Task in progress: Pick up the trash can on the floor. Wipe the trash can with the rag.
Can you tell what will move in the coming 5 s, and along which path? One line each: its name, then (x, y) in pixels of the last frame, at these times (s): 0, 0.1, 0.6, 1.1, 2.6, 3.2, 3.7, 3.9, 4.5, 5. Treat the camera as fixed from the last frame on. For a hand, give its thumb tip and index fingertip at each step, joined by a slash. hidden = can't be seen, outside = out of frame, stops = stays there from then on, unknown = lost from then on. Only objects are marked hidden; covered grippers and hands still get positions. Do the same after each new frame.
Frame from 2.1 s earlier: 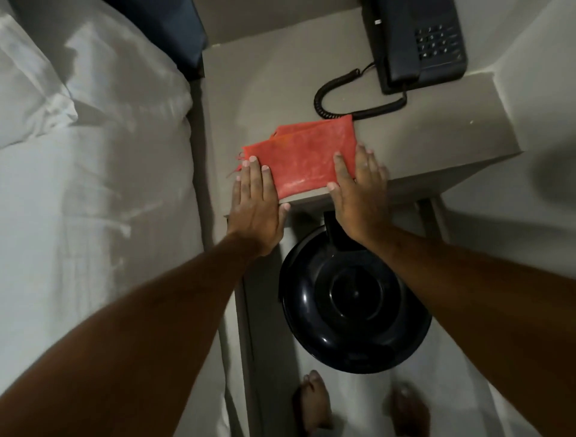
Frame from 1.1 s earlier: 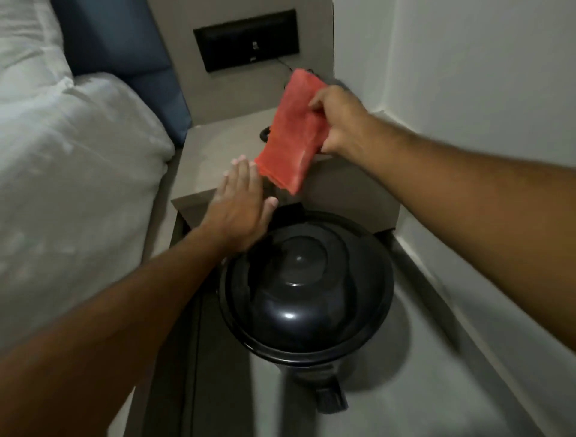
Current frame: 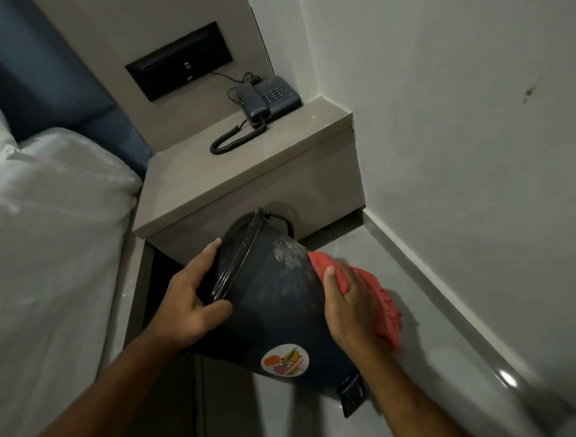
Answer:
red rag: (367, 296) (360, 281) (383, 316) (387, 318) (332, 262) (359, 246) (372, 263) (334, 255) (337, 255) (328, 261)
black pedal trash can: (275, 306) (275, 307) (283, 299) (288, 295) (280, 287) (301, 271) (292, 282) (291, 287) (292, 292) (285, 294)
left hand: (235, 303)/(226, 236) (232, 305)/(226, 238) (260, 292)/(243, 223) (262, 291)/(246, 220) (272, 266)/(237, 216) (293, 289)/(261, 223) (268, 270)/(234, 226) (269, 270)/(234, 222) (276, 288)/(256, 212) (266, 270)/(249, 204)
right hand: (331, 262)/(324, 263) (319, 239)/(306, 263) (339, 303)/(354, 279) (349, 293)/(370, 281) (291, 279)/(293, 239) (326, 239)/(328, 207) (321, 249)/(320, 225) (297, 278)/(294, 241) (297, 256)/(290, 222) (283, 298)/(277, 252)

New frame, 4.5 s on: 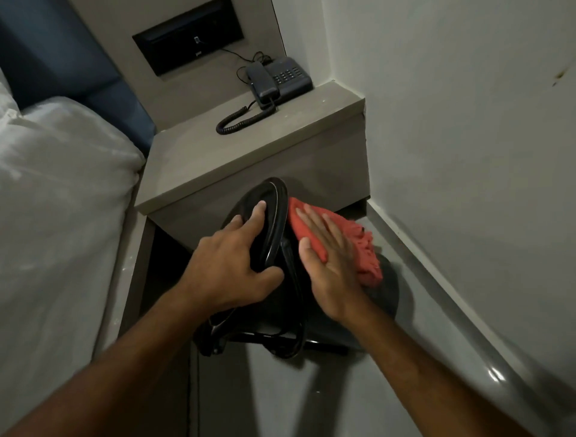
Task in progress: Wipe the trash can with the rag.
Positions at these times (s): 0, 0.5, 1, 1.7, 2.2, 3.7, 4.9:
red rag: (342, 239) (331, 246) (381, 259) (320, 328) (310, 286) (350, 278) (353, 302)
black pedal trash can: (292, 275) (287, 275) (290, 269) (297, 265) (271, 275) (295, 261) (293, 262)
left hand: (279, 268)/(262, 191) (269, 250)/(255, 184) (255, 255)/(245, 189) (262, 246)/(243, 187) (225, 264)/(208, 264) (270, 303)/(271, 270) (314, 288)/(282, 220)
right hand: (301, 238)/(296, 203) (284, 280)/(280, 234) (344, 240)/(346, 218) (283, 364)/(275, 322) (276, 328)/(262, 291) (350, 240)/(338, 227) (370, 267)/(359, 268)

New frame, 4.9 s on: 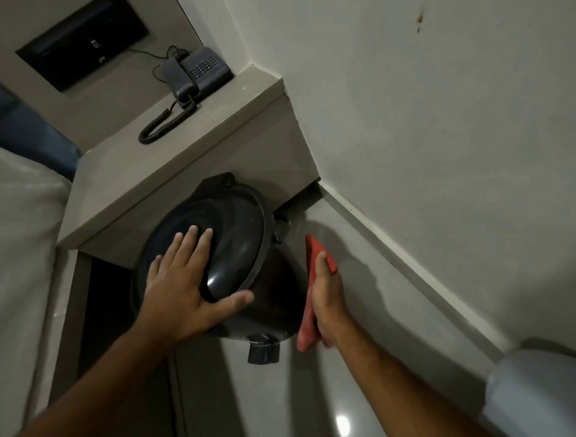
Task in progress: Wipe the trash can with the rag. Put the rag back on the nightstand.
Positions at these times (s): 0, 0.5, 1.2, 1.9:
red rag: (312, 290) (287, 328) (105, 152) outside
black pedal trash can: (229, 268) (219, 268) (83, 207) (83, 207)
left hand: (250, 293)/(211, 226) (236, 316)/(207, 240) (28, 173)/(116, 184) outside
right hand: (321, 252)/(315, 254) (289, 291)/(276, 299) (165, 65)/(111, 88) outside

